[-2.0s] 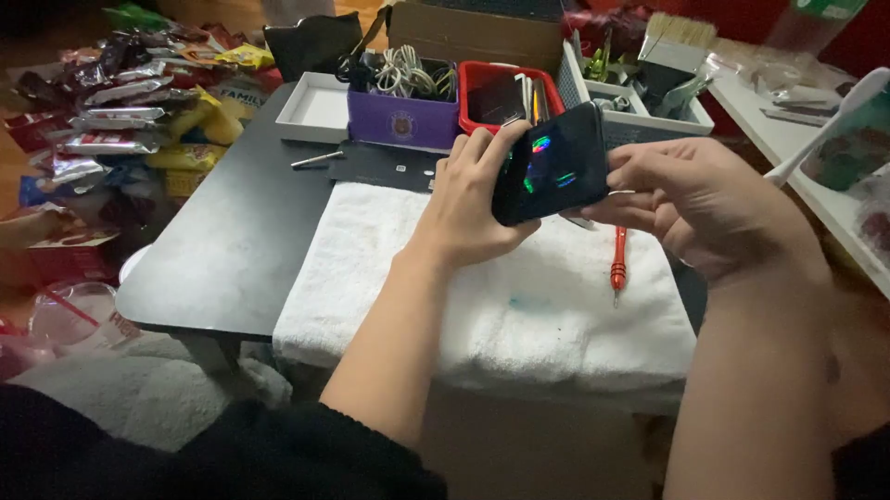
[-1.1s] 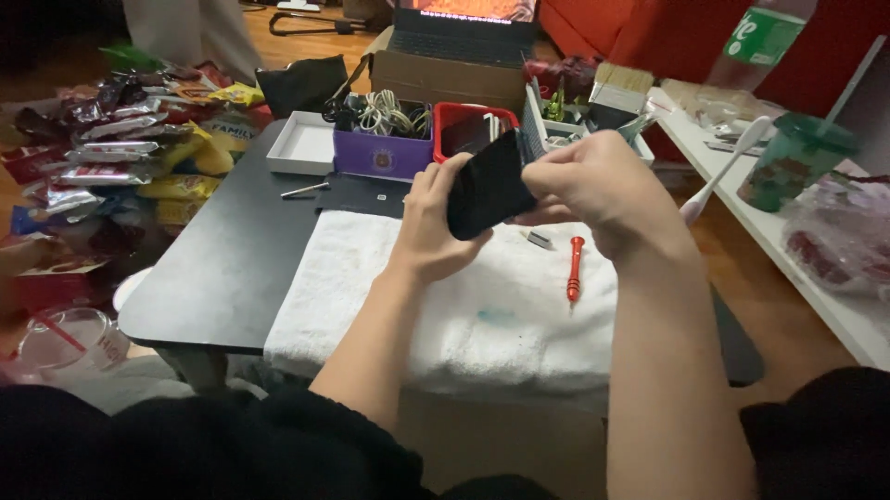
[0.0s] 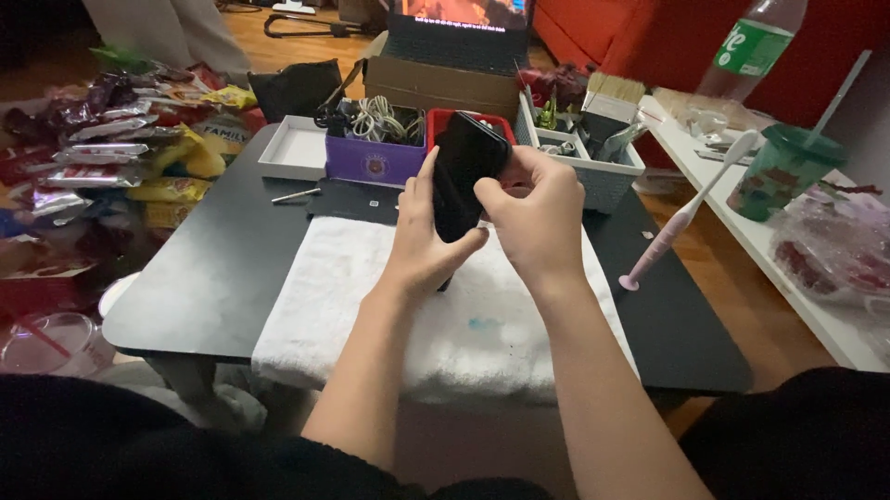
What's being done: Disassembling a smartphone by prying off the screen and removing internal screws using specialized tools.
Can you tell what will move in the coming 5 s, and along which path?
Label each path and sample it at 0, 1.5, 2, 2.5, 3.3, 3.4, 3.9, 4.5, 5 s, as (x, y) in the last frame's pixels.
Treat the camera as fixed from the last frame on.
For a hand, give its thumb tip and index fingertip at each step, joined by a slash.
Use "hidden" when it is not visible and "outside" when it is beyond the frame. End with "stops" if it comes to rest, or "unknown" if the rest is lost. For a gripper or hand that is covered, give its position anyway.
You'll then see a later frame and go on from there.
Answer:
black and blue smartphone: (466, 174) (423, 176) (403, 168) (398, 169) (399, 180) (399, 180) (400, 178) (376, 179) (377, 182)
left hand: (483, 235)/(434, 147) (458, 174)/(400, 128) (435, 156)/(372, 128) (420, 153)/(371, 137) (409, 158)/(384, 153) (406, 160)/(383, 158) (404, 160)/(382, 159) (373, 160)/(384, 179) (360, 158)/(387, 178)
right hand: (491, 190)/(483, 162) (441, 243)/(430, 186) (440, 242)/(422, 177) (431, 237)/(416, 196) (432, 239)/(421, 215) (434, 238)/(421, 214) (440, 234)/(423, 213) (423, 228)/(410, 202) (423, 216)/(414, 200)

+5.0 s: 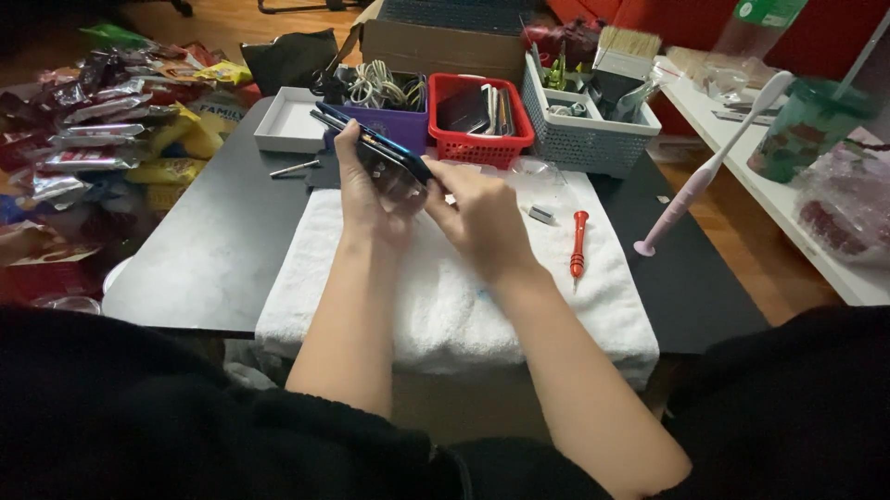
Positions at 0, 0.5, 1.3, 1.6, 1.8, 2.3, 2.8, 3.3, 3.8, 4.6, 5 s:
black and blue smartphone: (377, 146) (380, 147) (381, 155) (380, 153) (382, 155) (382, 162) (362, 145) (369, 129) (371, 124) (378, 121) (398, 116)
left hand: (358, 119)/(388, 144) (359, 115)/(391, 138) (348, 121)/(386, 145) (358, 115)/(390, 135) (358, 115)/(393, 139) (361, 116)/(394, 143) (317, 123)/(375, 124) (336, 110)/(378, 121) (337, 127)/(385, 132) (344, 119)/(389, 141) (364, 113)/(405, 107)
right hand: (427, 179)/(417, 162) (425, 179)/(420, 162) (420, 182)/(417, 169) (420, 187)/(415, 174) (423, 189)/(416, 171) (420, 190)/(414, 178) (414, 180)/(426, 155) (432, 172)/(428, 164) (409, 188)/(428, 154) (414, 149)/(423, 139) (445, 167)/(442, 163)

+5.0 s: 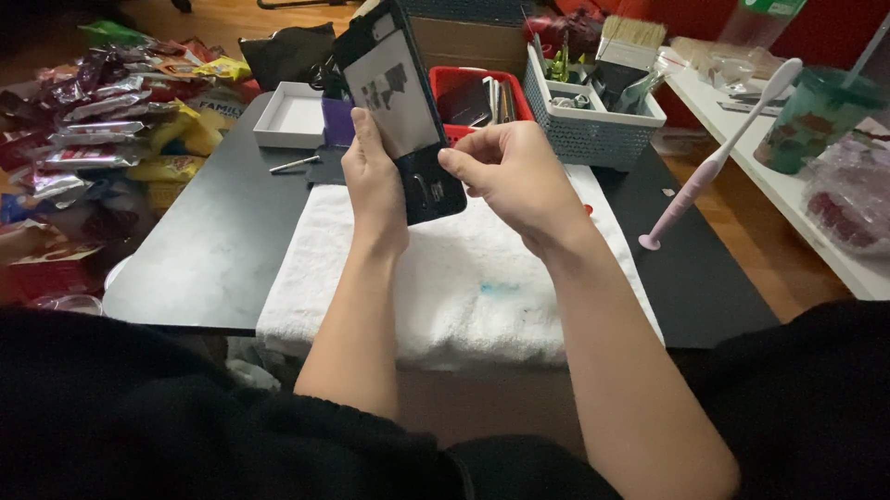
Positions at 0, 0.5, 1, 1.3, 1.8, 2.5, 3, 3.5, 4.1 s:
black and blue smartphone: (399, 111) (410, 117) (415, 120) (386, 119) (326, 139) (294, 158) (296, 159) (369, 133) (349, 161)
left hand: (364, 108)/(406, 102) (374, 115)/(422, 111) (377, 113)/(428, 116) (350, 113)/(406, 124) (290, 170)/(335, 172) (269, 156)/(311, 165) (264, 162)/(308, 171) (320, 135)/(351, 138) (310, 133)/(361, 137)
right hand: (446, 162)/(444, 159) (449, 164)/(451, 168) (461, 160)/(459, 170) (571, 110)/(566, 117) (576, 132)/(587, 119) (384, 172)/(376, 170) (389, 176)/(378, 176) (428, 145)/(430, 134) (402, 214)/(407, 172)

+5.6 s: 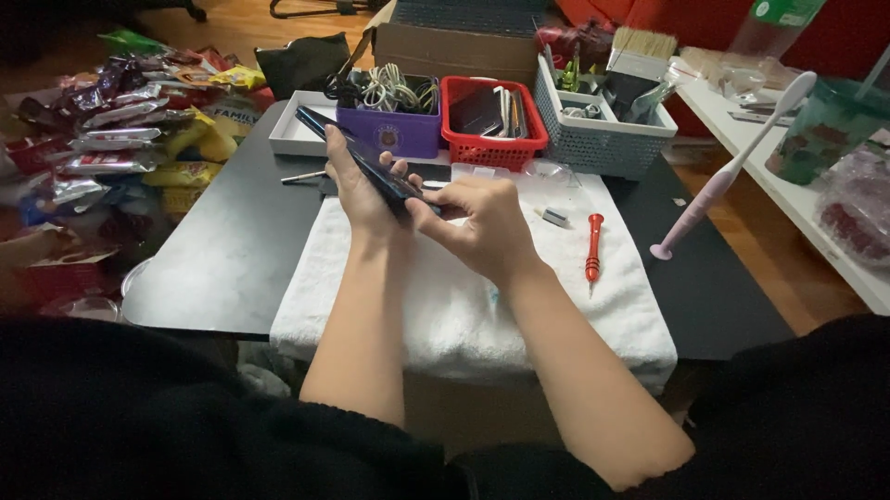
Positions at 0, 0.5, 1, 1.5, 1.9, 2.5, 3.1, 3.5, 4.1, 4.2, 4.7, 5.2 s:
black and blue smartphone: (367, 161) (370, 158) (366, 157) (365, 161) (360, 164) (361, 166) (351, 165) (357, 164) (364, 164) (364, 164) (364, 150) (391, 145)
left hand: (329, 129)/(353, 149) (333, 123)/(349, 140) (331, 119)/(348, 139) (328, 121)/(343, 143) (322, 131)/(349, 152) (323, 133)/(344, 155) (304, 136)/(327, 154) (311, 138)/(355, 150) (315, 140)/(359, 141) (310, 142)/(354, 146) (320, 129)/(362, 124) (349, 104)/(399, 116)
right hand: (406, 206)/(420, 201) (405, 197)/(422, 204) (421, 186)/(426, 184) (413, 184)/(416, 178) (420, 187)/(413, 175) (428, 198)/(415, 186) (424, 190)/(402, 169) (429, 183)/(415, 171) (442, 179)/(423, 166) (441, 178)/(420, 165) (440, 168)/(421, 169) (451, 166)/(439, 194)

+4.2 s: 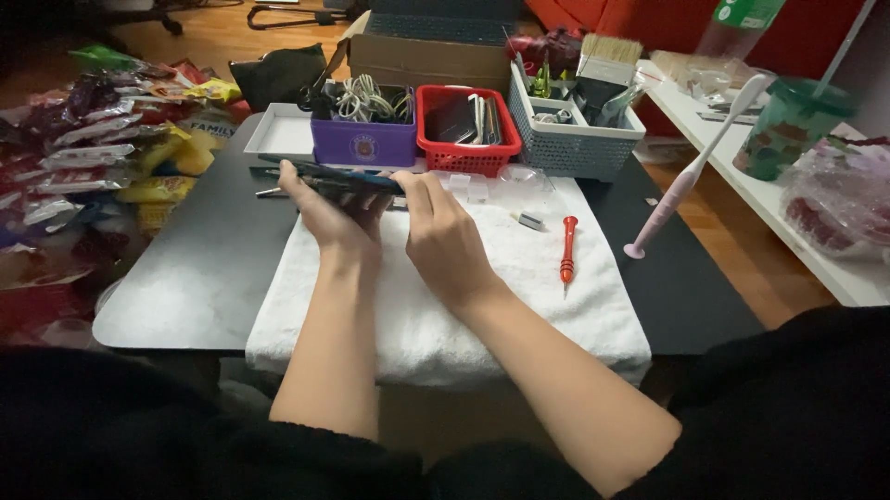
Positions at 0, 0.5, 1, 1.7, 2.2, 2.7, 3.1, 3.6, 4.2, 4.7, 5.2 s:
black and blue smartphone: (338, 178) (338, 163) (364, 159) (383, 159) (381, 157) (379, 159) (382, 159) (376, 158) (329, 174) stops
left hand: (281, 158)/(329, 160) (291, 145)/(335, 137) (318, 120)/(371, 129) (354, 120)/(393, 136) (342, 119)/(372, 143) (339, 121)/(366, 148) (343, 127)/(362, 155) (337, 122)/(364, 151) (285, 155)/(335, 130) (249, 157)/(306, 139) (255, 145)/(321, 141)
right hand: (415, 190)/(394, 177) (414, 179)/(396, 180) (424, 177)/(414, 204) (444, 168)/(439, 192) (453, 179)/(434, 210) (445, 190)/(432, 214) (444, 191)/(435, 216) (440, 183)/(431, 213) (391, 197)/(374, 172) (402, 197)/(371, 172) (399, 192)/(370, 177)

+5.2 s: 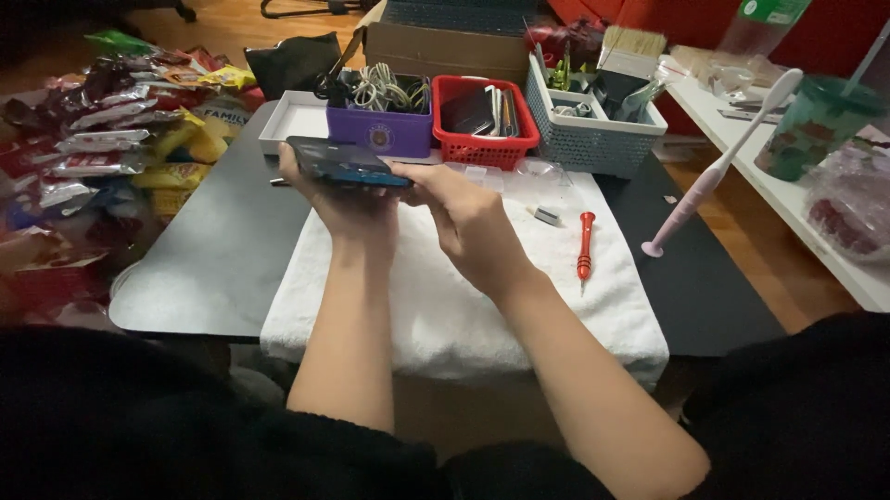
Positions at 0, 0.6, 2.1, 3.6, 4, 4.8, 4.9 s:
black and blue smartphone: (343, 164) (342, 170) (345, 167) (345, 162) (346, 157) (372, 109) (385, 92)
left hand: (273, 131)/(337, 129) (289, 146)/(324, 159) (306, 134)/(307, 166) (311, 135)/(310, 159) (316, 134)/(309, 162) (295, 78)/(369, 99) (291, 65)/(364, 69)
right hand: (416, 183)/(388, 167) (411, 170)/(391, 161) (432, 177)/(420, 186) (433, 177)/(429, 192) (436, 176)/(428, 190) (431, 135)/(425, 119) (452, 114)/(446, 95)

